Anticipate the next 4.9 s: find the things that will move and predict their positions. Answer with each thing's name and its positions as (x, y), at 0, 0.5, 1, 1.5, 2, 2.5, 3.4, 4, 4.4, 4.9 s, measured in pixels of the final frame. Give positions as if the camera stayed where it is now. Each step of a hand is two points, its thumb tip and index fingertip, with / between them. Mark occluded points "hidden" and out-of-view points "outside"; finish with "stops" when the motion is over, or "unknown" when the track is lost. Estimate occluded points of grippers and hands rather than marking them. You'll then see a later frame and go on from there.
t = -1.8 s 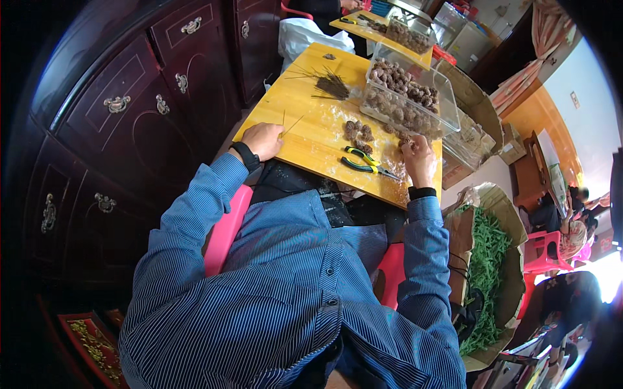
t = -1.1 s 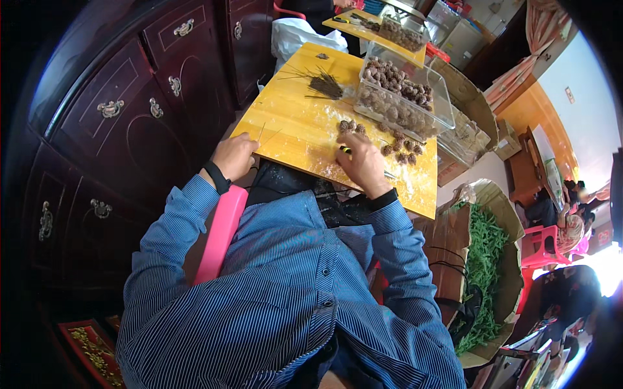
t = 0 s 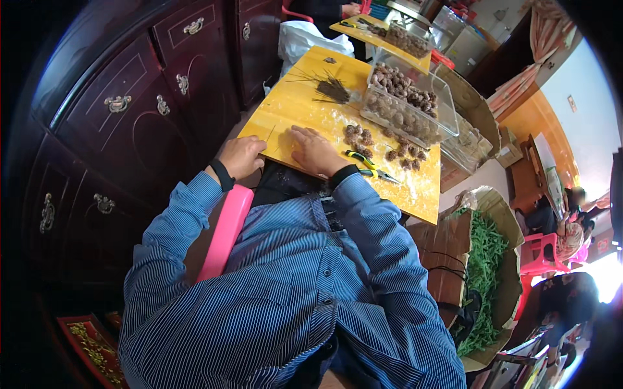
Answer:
small brown pine cone: hidden (362, 146) (388, 142) (371, 183) (365, 186) (358, 190) (354, 194) (350, 192) (355, 195) (355, 193)
thin brown wire: (270, 134) (264, 136) (303, 152) (356, 175) (344, 188) (347, 192) (347, 193) hidden hidden hidden
left hand: (259, 160)/(263, 149) (253, 152)/(254, 148) (247, 137)/(251, 130) (343, 182)/(348, 179) (332, 191)/(330, 190) (340, 193)/(337, 194) stops
right hand: (296, 151)/(291, 131) (369, 151)/(365, 145) (392, 147)/(388, 135) (375, 190)/(370, 173) (368, 193)/(366, 176) (356, 199)/(359, 184) (346, 204)/(355, 190) (352, 199)/(350, 187) (364, 194)/(356, 188) (366, 191)/(356, 185)

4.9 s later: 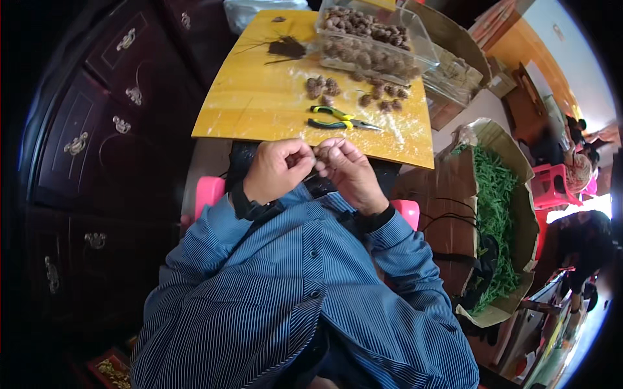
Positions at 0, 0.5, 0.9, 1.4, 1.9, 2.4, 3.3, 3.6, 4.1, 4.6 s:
small brown pine cone: (323, 155) (320, 161) (315, 168) (315, 174) (315, 179) hidden hidden (306, 165) (298, 171) (303, 169)
left hand: (308, 158)/(306, 160) (303, 161)/(300, 162) (302, 159)/(300, 155) (308, 162)/(307, 147) (312, 167)/(320, 153) (307, 160)/(306, 165) (291, 148)/(288, 153) (301, 153)/(302, 157) (300, 154)/(300, 155) (300, 158)/(300, 150)
right hand: (335, 150)/(323, 146) (331, 152)/(317, 153) (323, 160)/(311, 162) (322, 163)/(310, 167) (323, 166)/(308, 173) (321, 161)/(308, 163) (307, 162)/(305, 156) (313, 164)/(305, 160) (307, 171)/(303, 166) (309, 171)/(312, 165)

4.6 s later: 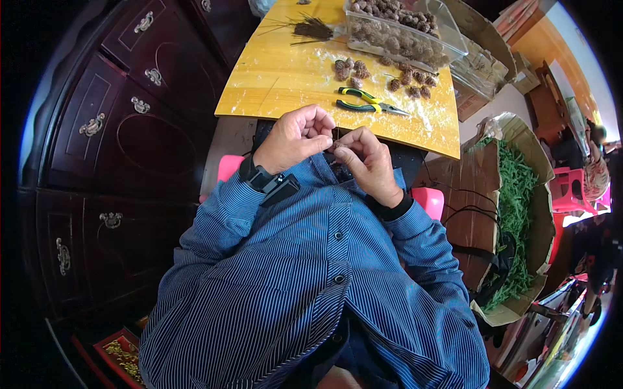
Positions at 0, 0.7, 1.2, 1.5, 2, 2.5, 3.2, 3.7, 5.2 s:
small brown pine cone: (334, 149) (338, 154) (341, 158) (343, 160) (342, 151) (344, 158) (337, 157) (410, 87) hidden
small brown pine cone: (355, 83) (355, 83) (355, 83) (355, 83) (355, 83) (355, 83) (355, 83) (355, 83) (347, 53)
thin brown wire: (338, 135) (334, 148) (333, 152) (339, 152) hidden hidden hidden hidden hidden
left hand: (332, 137)/(332, 129) (328, 150)/(327, 150) (329, 151)/(327, 151) (334, 153)/(331, 154) (329, 144)/(326, 146) (338, 152)/(333, 152) (332, 146)/(329, 147) (285, 115)/(283, 108) (267, 119)/(267, 111)
right hand: (340, 151)/(343, 145) (334, 158)/(341, 150) (337, 159)/(343, 153) (343, 156)/(339, 155) (342, 151)/(340, 145) (350, 151)/(338, 162) (343, 155)/(332, 160) (406, 91)/(404, 86) (358, 60)/(363, 49)

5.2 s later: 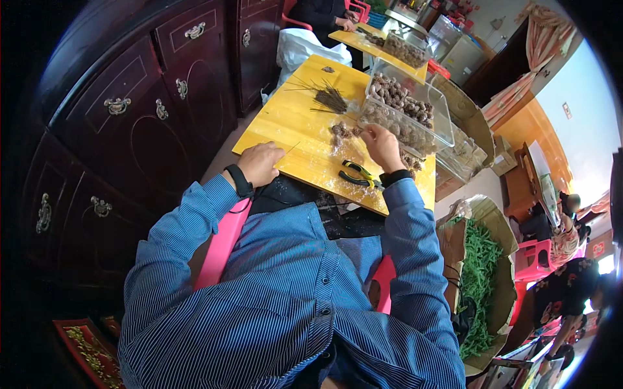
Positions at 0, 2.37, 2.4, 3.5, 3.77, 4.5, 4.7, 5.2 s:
small brown pine cone: (357, 131) (359, 189) (359, 189) (358, 195) (358, 195) (354, 200) stops
thin brown wire: (291, 149) (350, 193) (350, 193) (350, 194) (351, 194) (349, 190) (353, 191) hidden
left hand: (276, 171)/(277, 163) (342, 193)/(339, 194) (342, 193)/(339, 194) (344, 195)/(340, 197) (344, 194)/(340, 195) (342, 186)/(342, 183) (350, 190)/(349, 183) (349, 187)/(351, 180)
right hand: (363, 137)/(369, 128) (363, 192)/(361, 183) (363, 192)/(361, 183) (370, 187)/(360, 184) (370, 188)/(360, 184) (363, 193)/(356, 190) (364, 193)/(360, 190) (368, 193)/(362, 189)

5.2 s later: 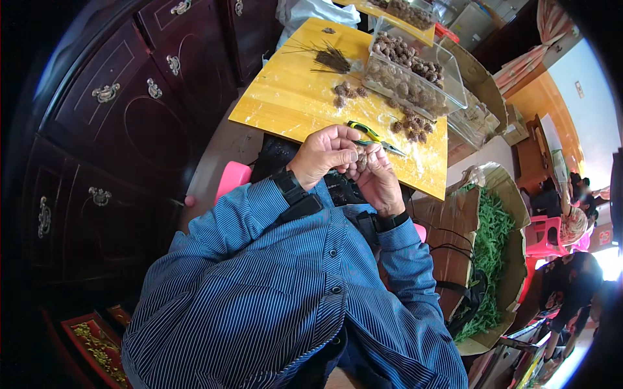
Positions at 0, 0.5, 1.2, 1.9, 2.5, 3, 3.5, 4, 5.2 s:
small brown pine cone: (360, 159) (360, 161) (359, 173) (352, 164) (352, 165) (350, 164) (348, 163) (345, 165) hidden
left hand: (355, 148)/(358, 141) (352, 155)/(360, 152) (355, 164)/(359, 155) (348, 155)/(350, 153) (350, 151)/(351, 153) (345, 141)/(347, 142) (347, 147)/(349, 151) (347, 148)/(348, 153) (355, 156)/(354, 154)
right hand: (376, 155)/(370, 151) (373, 153)/(370, 154) (370, 164)/(358, 157) (357, 157)/(350, 154) stops

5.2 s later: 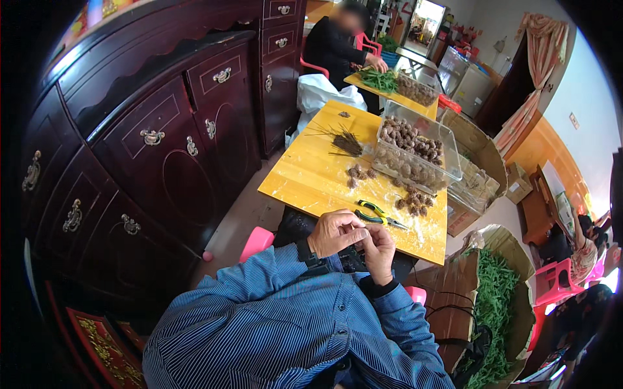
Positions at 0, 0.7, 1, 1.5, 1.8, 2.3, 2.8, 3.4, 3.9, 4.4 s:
yellow and black needle-nose pliers: (379, 216) (379, 216) (379, 216) (379, 216) (379, 216) (379, 216) (379, 216) (373, 220) (359, 225) (360, 223)
small brown pine cone: hidden hidden hidden (357, 243) (357, 242) (358, 241) (389, 225) (406, 220) (395, 223) (392, 225)
thin brown wire: hidden hidden hidden hidden hidden hidden (380, 220) (398, 217) (391, 215) (387, 217)
left hand: (362, 229)/(362, 228) (352, 231)/(350, 234) (350, 231)/(348, 232) (352, 234)/(348, 233) (350, 232)/(346, 231) (355, 235)/(351, 236) (361, 219)/(362, 207) (362, 231)/(360, 215) (338, 235)/(349, 220) (338, 231)/(355, 213)
right hand: (361, 232)/(362, 230) (355, 238)/(358, 233) (353, 239)/(356, 235) (358, 239)/(352, 240) (356, 234)/(355, 232) (362, 235)/(353, 239) (388, 225)/(385, 219) (406, 222)/(406, 217) (394, 225)/(396, 220) (387, 227)/(391, 220)

